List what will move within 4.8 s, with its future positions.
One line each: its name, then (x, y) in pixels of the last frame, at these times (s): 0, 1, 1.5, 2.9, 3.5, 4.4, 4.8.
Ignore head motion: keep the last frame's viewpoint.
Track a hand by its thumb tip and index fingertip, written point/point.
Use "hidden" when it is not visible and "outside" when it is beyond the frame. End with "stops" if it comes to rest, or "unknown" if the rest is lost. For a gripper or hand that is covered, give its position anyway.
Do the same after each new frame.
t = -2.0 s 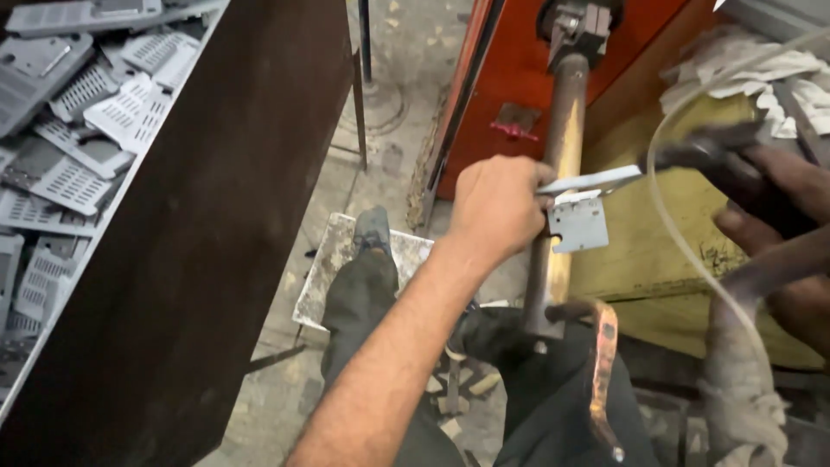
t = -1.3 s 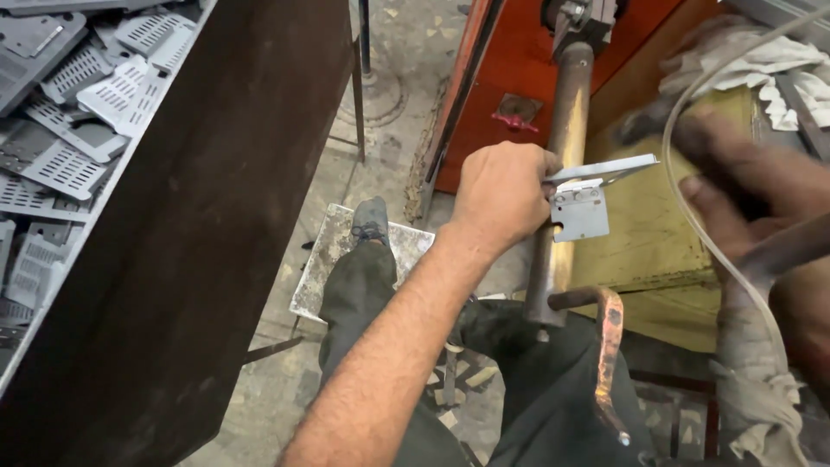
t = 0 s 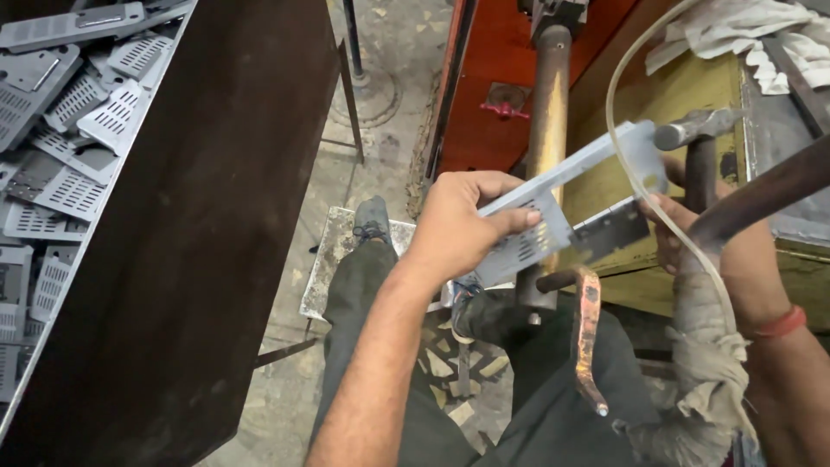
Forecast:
grey slotted metal panel with hinged flap: (567, 201) (582, 220) (563, 217) (579, 245) (598, 246) (614, 219) (602, 200)
small hammer with dark handle: (700, 169) (710, 181) (708, 177) (626, 268) (718, 253) (710, 243) (707, 225)
left hand: (534, 220)/(537, 196) (504, 265)/(514, 166) (487, 238)/(490, 198) (550, 189)/(555, 188) (550, 197)/(562, 201) (574, 174)/(576, 150) (577, 187)/(561, 155)
right hand: (648, 201)/(652, 176) (676, 208)/(678, 208) (651, 223)/(651, 229) (627, 274)/(597, 252) (684, 270)/(670, 241) (662, 268)/(659, 237) (648, 253)/(661, 216)

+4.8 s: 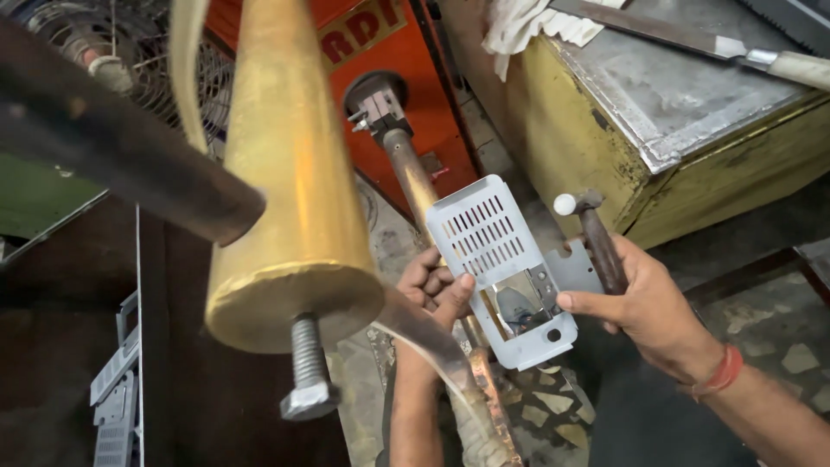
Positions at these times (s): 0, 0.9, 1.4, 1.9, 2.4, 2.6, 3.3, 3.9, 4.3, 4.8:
grey slotted metal panel with hinged flap: (501, 272) (516, 299) (423, 279) (461, 274) (455, 270) (451, 269) (457, 267) (413, 217) (429, 230) (441, 225)
small hammer with dark handle: (598, 244) (529, 260) (571, 247) (623, 204) (501, 209) (471, 201) (477, 209) (501, 160) (504, 190) (497, 209)
left hand: (470, 278)/(453, 250) (466, 262)/(460, 234) (397, 280)/(402, 275) (433, 255)/(432, 246) (429, 253)/(427, 245) (424, 252)/(425, 248) (429, 248)/(430, 241) (413, 263)/(395, 233) (431, 260)/(441, 252) (426, 238)/(422, 228)
right hand: (559, 300)/(562, 252) (508, 278)/(506, 271) (548, 263)/(553, 255) (627, 233)/(638, 226) (506, 233)/(506, 198) (475, 222)/(474, 194) (480, 227)/(468, 195) (499, 182)/(501, 193) (487, 227)/(500, 218) (482, 244)/(500, 233)

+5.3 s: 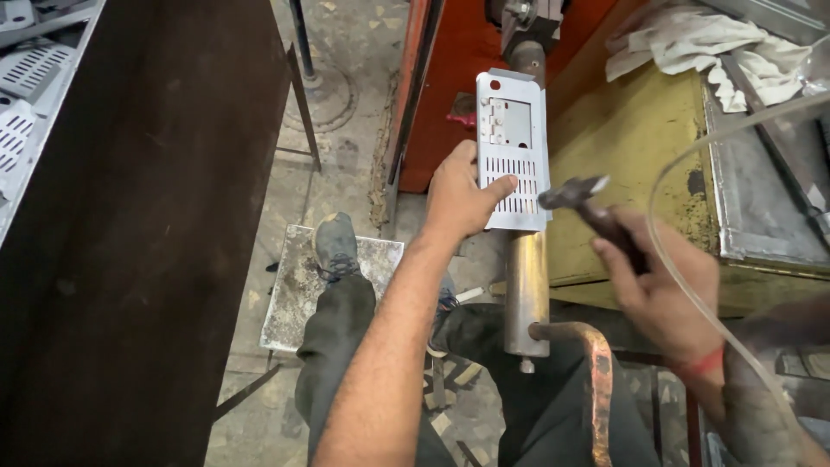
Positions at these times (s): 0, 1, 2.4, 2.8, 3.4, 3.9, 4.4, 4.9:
grey slotted metal panel with hinged flap: (512, 152) (506, 151) (507, 157) (506, 157) (514, 178) stops
small hammer with dark handle: (603, 224) (579, 234) (582, 241) (611, 224) (618, 192) (576, 203) (581, 194) (572, 235)
left hand: (515, 182)/(498, 159) (511, 184)/(488, 163) (510, 190)/(485, 170) (510, 192)/(484, 172) (513, 210)/(489, 191) (511, 211)/(484, 192) stops
right hand: (595, 244)/(609, 215) (589, 253)/(589, 212) (589, 265)/(589, 222) (608, 248)/(616, 203) (610, 216)/(630, 166) (578, 222)/(582, 174) (575, 215)/(581, 168) (575, 261)/(578, 209)

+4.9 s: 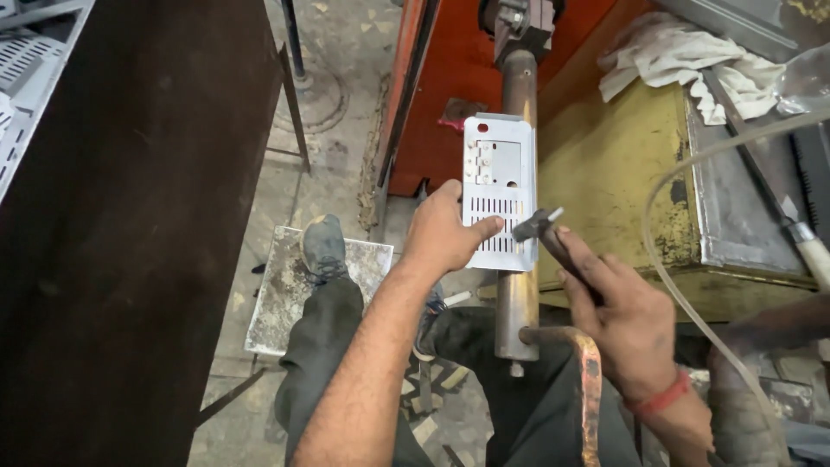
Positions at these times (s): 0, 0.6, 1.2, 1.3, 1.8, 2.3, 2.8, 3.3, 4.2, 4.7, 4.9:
grey slotted metal panel with hinged flap: (499, 192) (497, 189) (366, 285) (327, 372) outside outside outside outside outside outside outside
small hammer with dark handle: (560, 250) (593, 264) hidden hidden hidden hidden hidden hidden outside stops
left hand: (500, 225)/(474, 206) (497, 222)/(471, 203) (402, 343)/(387, 302) (372, 425)/(361, 375) outside outside outside outside outside outside outside
right hand: (563, 276)/(567, 225) (595, 283)/(604, 235) (691, 246)/(688, 251) (658, 303)/(653, 300) outside outside outside outside outside outside outside

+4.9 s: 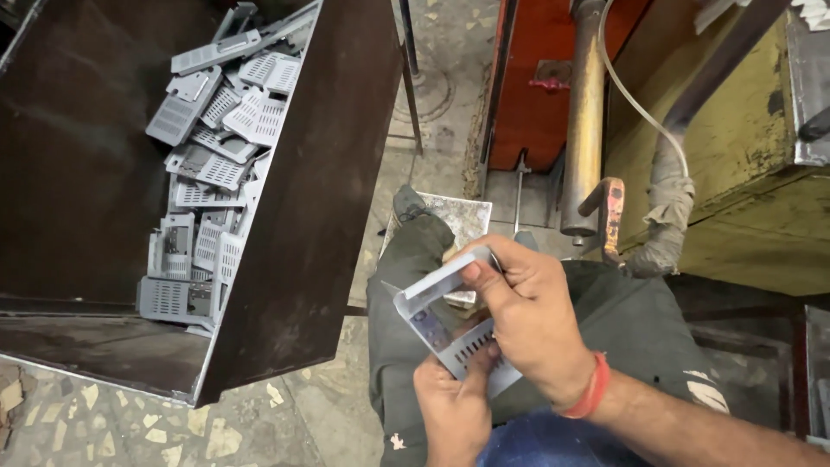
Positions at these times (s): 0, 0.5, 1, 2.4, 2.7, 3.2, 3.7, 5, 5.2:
grey slotted metal panel with hinged flap: (456, 327) (470, 338) (465, 340) (487, 320) (473, 309) (465, 319) (451, 304) (504, 412) (512, 417)
left hand: (489, 349)/(490, 331) (496, 364)/(496, 355) (489, 366)/(495, 352) (432, 329)/(446, 303) (429, 319)/(436, 307) (426, 316)/(432, 312) (419, 324)/(416, 305) (489, 415)/(485, 408) (495, 417)/(491, 411)
right hand: (466, 264)/(450, 266) (494, 253)/(466, 264) (507, 262)/(483, 287) (521, 387)/(506, 419) (550, 318)/(518, 340) (547, 322)/(515, 341) (547, 353)/(517, 352) (533, 366)/(509, 327) (537, 372)/(507, 341)

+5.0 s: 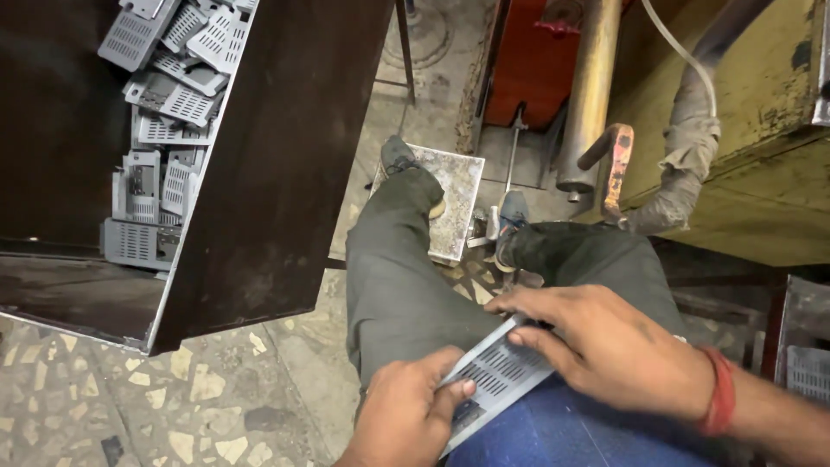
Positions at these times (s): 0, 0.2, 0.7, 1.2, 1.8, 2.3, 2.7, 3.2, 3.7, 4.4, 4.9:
grey slotted metal panel with hinged flap: (482, 383) (491, 386) (493, 382) (479, 379) (458, 381) (465, 382) (478, 363) (538, 307) (646, 239) (796, 146) (787, 139)
left hand: (468, 384)/(464, 376) (474, 386)/(470, 380) (472, 383)/(469, 381) (464, 375)/(458, 377) (457, 368)/(466, 348) (465, 361)/(468, 354) (461, 362)/(464, 353) unknown
right hand: (516, 336)/(492, 294) (519, 341)/(490, 308) (521, 334)/(515, 337) (512, 320)/(508, 327) (504, 337)/(488, 323) (518, 325)/(504, 339) (522, 314)/(513, 329) (561, 324)/(557, 332) outside outside outside

